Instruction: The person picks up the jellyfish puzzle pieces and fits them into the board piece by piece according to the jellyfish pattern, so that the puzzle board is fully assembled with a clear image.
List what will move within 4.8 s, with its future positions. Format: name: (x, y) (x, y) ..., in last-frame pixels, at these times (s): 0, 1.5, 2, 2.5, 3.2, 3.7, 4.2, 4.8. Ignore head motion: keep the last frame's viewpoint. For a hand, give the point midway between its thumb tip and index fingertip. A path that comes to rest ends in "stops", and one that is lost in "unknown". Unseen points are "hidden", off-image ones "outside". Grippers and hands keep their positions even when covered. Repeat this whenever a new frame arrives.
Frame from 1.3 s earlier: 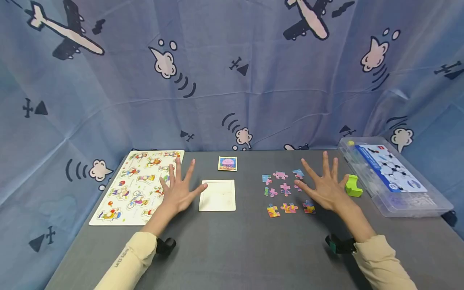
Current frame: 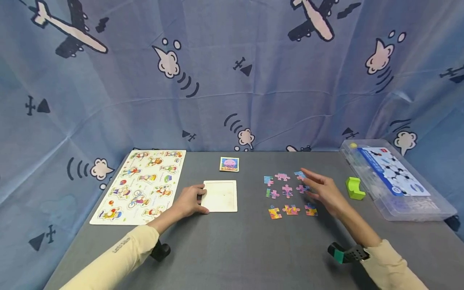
blue and pink corner puzzle piece: (268, 180) (268, 180) (268, 180) (268, 180) (267, 176) (256, 180) (251, 182) (242, 184)
right hand: (309, 173) (285, 173) (281, 177) (279, 179) (277, 176) (268, 176) (263, 178) (256, 180)

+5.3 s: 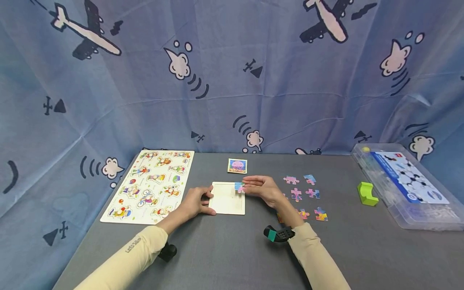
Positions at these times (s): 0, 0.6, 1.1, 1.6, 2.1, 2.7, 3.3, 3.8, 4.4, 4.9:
blue and pink corner puzzle piece: (239, 188) (227, 189) (220, 189) stops
right hand: (252, 184) (238, 185) (232, 186) (230, 186) (230, 185) (237, 185) (269, 178) (302, 176) (305, 179) (305, 179)

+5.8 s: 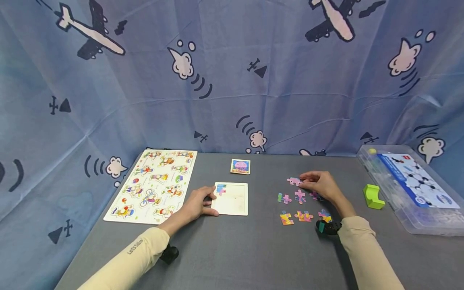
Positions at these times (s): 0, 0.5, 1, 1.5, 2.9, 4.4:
pink edge puzzle piece: (294, 181) (294, 181) (297, 181) (299, 181) (283, 184) (252, 185)
right hand: (308, 181) (306, 181) (309, 181) (311, 179) (296, 182) (265, 184)

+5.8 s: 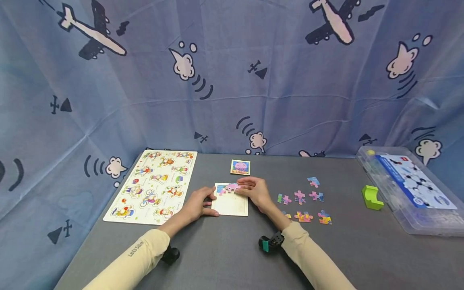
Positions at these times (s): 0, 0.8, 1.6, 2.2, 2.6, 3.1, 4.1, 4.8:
right hand: (244, 186) (241, 188) (242, 188) (250, 182) (261, 180) (284, 178) (324, 178) (321, 181)

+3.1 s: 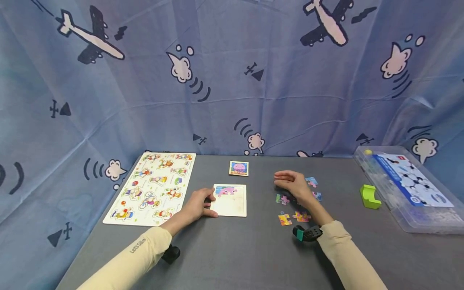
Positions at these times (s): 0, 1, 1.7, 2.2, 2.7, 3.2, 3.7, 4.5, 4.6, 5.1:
blue and pink corner puzzle piece: (312, 182) (312, 182) (312, 182) (312, 182) (311, 185) (308, 185) (301, 186) (273, 188) (270, 188) (254, 187)
right hand: (282, 178) (322, 177) (319, 181) (322, 180) (322, 184) (318, 184) (309, 185) (283, 187) (280, 187) (264, 187)

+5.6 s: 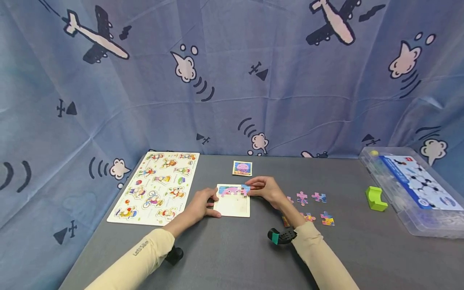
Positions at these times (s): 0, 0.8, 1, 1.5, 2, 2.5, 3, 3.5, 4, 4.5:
right hand: (255, 188) (252, 189) (251, 188) (251, 188) (273, 185) (297, 187) (296, 200) (295, 198) stops

